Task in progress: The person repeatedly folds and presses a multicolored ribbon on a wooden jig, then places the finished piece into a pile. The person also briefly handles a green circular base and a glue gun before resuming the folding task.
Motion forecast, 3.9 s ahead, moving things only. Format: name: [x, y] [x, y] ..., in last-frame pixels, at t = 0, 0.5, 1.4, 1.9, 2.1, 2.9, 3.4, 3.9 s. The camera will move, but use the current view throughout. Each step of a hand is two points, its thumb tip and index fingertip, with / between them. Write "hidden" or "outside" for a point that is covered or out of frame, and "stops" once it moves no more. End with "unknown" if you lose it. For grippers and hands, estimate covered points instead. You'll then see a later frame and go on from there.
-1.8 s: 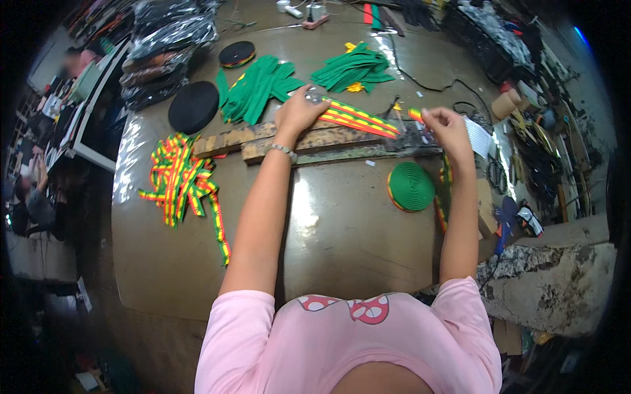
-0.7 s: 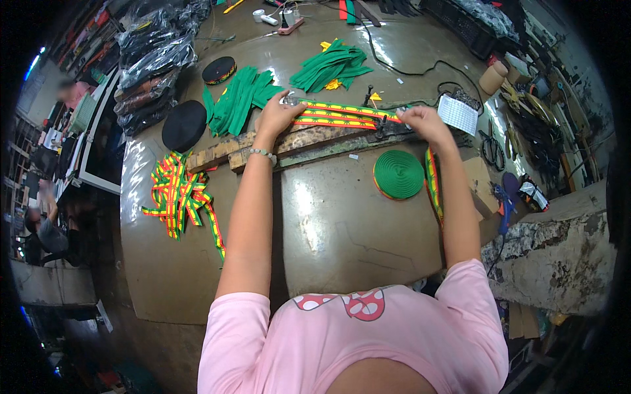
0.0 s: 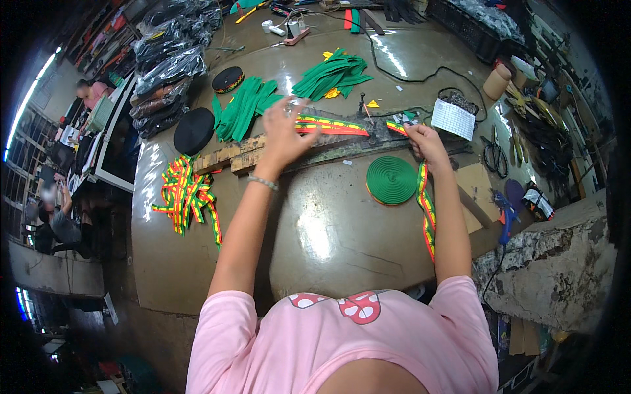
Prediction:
long red, yellow and green ribbon: [422, 177] [425, 173] [312, 112] [356, 107] [369, 120] [311, 112] [366, 110] [390, 103]
bunch of multicolored ribbon strips: [330, 126] [305, 131] hidden hidden hidden hidden hidden hidden
bunch of multicolored ribbon strips: hidden hidden hidden hidden hidden [315, 123] [336, 125] [336, 121]
left hand: [315, 128]/[303, 99] [291, 137]/[290, 131] [301, 109]/[286, 102] [313, 113]/[283, 101] stops
right hand: [406, 126]/[408, 136] [416, 119]/[416, 126] [319, 107]/[326, 112] [373, 100]/[386, 105] [391, 122]/[399, 132] [313, 108]/[317, 107] [386, 104]/[397, 112] [394, 105]/[399, 108]

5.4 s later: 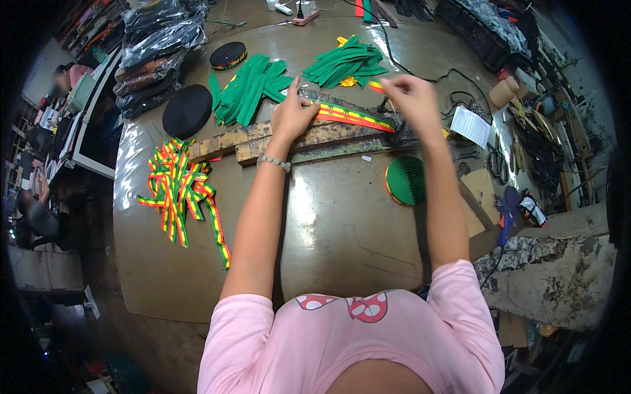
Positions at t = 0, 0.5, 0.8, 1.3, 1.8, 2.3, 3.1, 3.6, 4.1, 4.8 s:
long red, yellow and green ribbon: [378, 87] [323, 98] [370, 99] [407, 128] [433, 189] [434, 177] [414, 197] [403, 169] [377, 205] [373, 169]
bunch of multicolored ribbon strips: [353, 116] [333, 114] [349, 118] [347, 116] [360, 120] [338, 118] hidden hidden hidden hidden
left hand: [318, 105]/[296, 81] [319, 97]/[296, 84] [318, 97]/[294, 81] [316, 99]/[292, 82] [361, 139]/[352, 101] [328, 126]/[325, 118] [294, 147]/[289, 129] [388, 135]/[381, 123] [340, 94]/[348, 107] [301, 96]/[305, 88]
right hand: [383, 86]/[388, 92] [322, 93]/[332, 98] [391, 96]/[399, 102] [412, 125]/[413, 133] [424, 127]/[422, 134] [428, 125]/[426, 132] [390, 119]/[384, 126] [397, 126]/[383, 135] [392, 201]/[359, 215] [406, 238]/[416, 199]

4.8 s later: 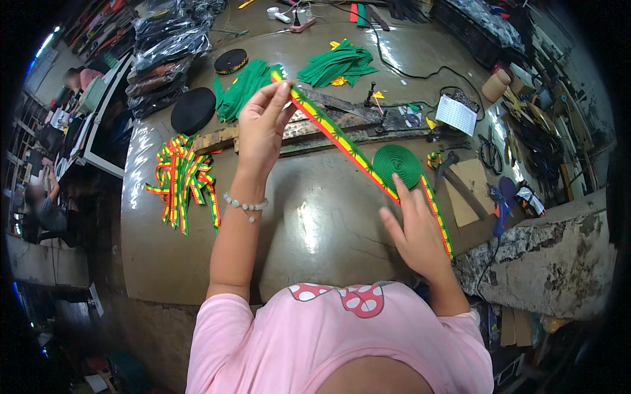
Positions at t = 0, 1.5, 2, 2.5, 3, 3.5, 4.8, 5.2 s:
long red, yellow and green ribbon: [350, 150] [373, 98] [390, 102] [357, 148] [377, 105] [363, 86] [380, 90] [315, 96]
bunch of multicolored ribbon strips: hidden hidden [345, 108] [319, 108] [342, 117] [344, 113] [343, 112] [323, 113]
left hand: [283, 88]/[288, 82] [314, 97]/[288, 97] [315, 97]/[293, 96] [312, 97]/[293, 95] [310, 96]/[291, 94] [309, 99]/[295, 94] [311, 99]/[294, 84] [314, 97]/[294, 83]
right hand: [388, 217]/[397, 180] [388, 94]/[394, 106] [391, 101]/[395, 107] [314, 95]/[319, 95] [393, 106]/[399, 115] [367, 87]/[369, 88] [382, 91]/[385, 97] [316, 94]/[324, 98]

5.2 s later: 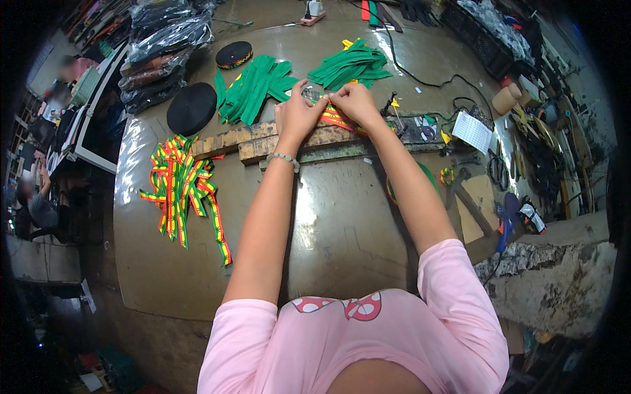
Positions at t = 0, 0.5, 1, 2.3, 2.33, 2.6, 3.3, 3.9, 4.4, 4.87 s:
long red, yellow and green ribbon: [326, 99] [387, 115] [416, 132] [391, 114] [382, 108] [402, 158] [326, 100] [387, 116] [337, 94] [407, 170]
bunch of multicolored ribbon strips: [335, 118] [354, 123] [352, 126] [165, 175] [166, 171] hidden hidden hidden hidden hidden
left hand: [326, 101]/[304, 83] [325, 101]/[301, 82] [319, 106]/[299, 84] [168, 169]/[159, 164] [173, 173]/[163, 167] [191, 155]/[172, 146] [323, 100]/[303, 90] [322, 99]/[300, 85] [319, 105]/[303, 81] [328, 102]/[303, 86]
right hand: [328, 98]/[336, 101] [407, 116]/[412, 126] [419, 128]/[421, 138] [397, 107]/[392, 113] [388, 103]/[384, 108] [354, 82]/[356, 89] [326, 94]/[337, 98] [411, 130]/[416, 140] [344, 90]/[346, 88] [360, 99]/[369, 98]

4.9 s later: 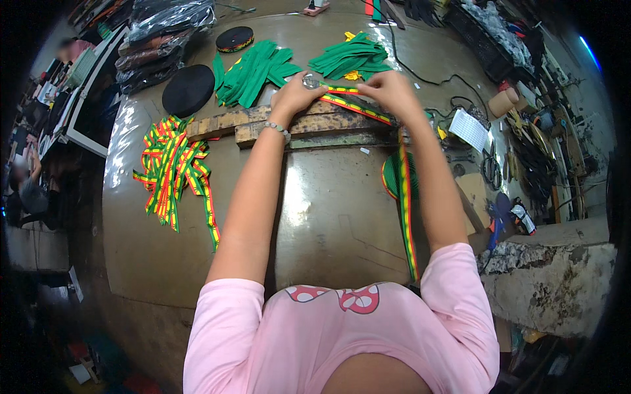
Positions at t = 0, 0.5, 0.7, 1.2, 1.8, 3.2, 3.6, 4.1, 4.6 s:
long red, yellow and green ribbon: [402, 163] [433, 184] [387, 93] [386, 184] [404, 128] [406, 189] [413, 197] [415, 182] [416, 183]
bunch of multicolored ribbon strips: [356, 108] [356, 105] [354, 108] [334, 105] [351, 110] [350, 108] [346, 109] [325, 114] [163, 158]
left hand: [328, 90]/[302, 73] [325, 89]/[303, 70] [320, 95]/[305, 71] [325, 89]/[303, 74] [322, 90]/[298, 72] [323, 89]/[305, 76] [320, 97]/[312, 71] [331, 119]/[333, 108] [164, 150]/[159, 145]
right hand: [360, 89]/[368, 89] [413, 122]/[417, 132] [392, 92]/[393, 96] [333, 86]/[341, 86] [410, 123]/[412, 130] [406, 122]/[408, 131] [416, 125]/[416, 134] [418, 125]/[416, 132] [432, 110]/[427, 113]

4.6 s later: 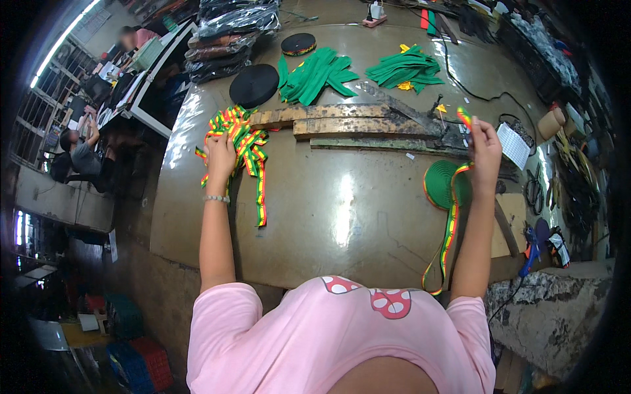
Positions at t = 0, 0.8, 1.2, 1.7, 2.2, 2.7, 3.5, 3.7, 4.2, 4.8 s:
long red, yellow and green ribbon: [455, 192] [379, 96] [401, 99] [441, 127] [413, 159] [413, 104] [388, 92] [382, 97] [427, 108] [417, 91]
bunch of multicolored ribbon strips: hidden hidden hidden hidden [384, 108] [404, 115] [392, 113] [380, 110] [404, 118] [404, 116]
left hand: [227, 134]/[223, 129] [364, 92]/[355, 85] [383, 97]/[356, 87] [380, 97]/[355, 89] [373, 102]/[364, 81] [379, 98]/[357, 79] [374, 105]/[363, 76] [378, 96]/[360, 74] [377, 95]/[354, 75] [376, 98]/[361, 79]
right hand: [473, 121]/[469, 124] [385, 95]/[389, 95] [410, 91]/[415, 96] [456, 136]/[456, 145] [389, 90]/[391, 90] [433, 105]/[439, 109] [395, 88]/[402, 91] [384, 91]/[390, 94] [450, 110]/[456, 120] [426, 96]/[427, 97]

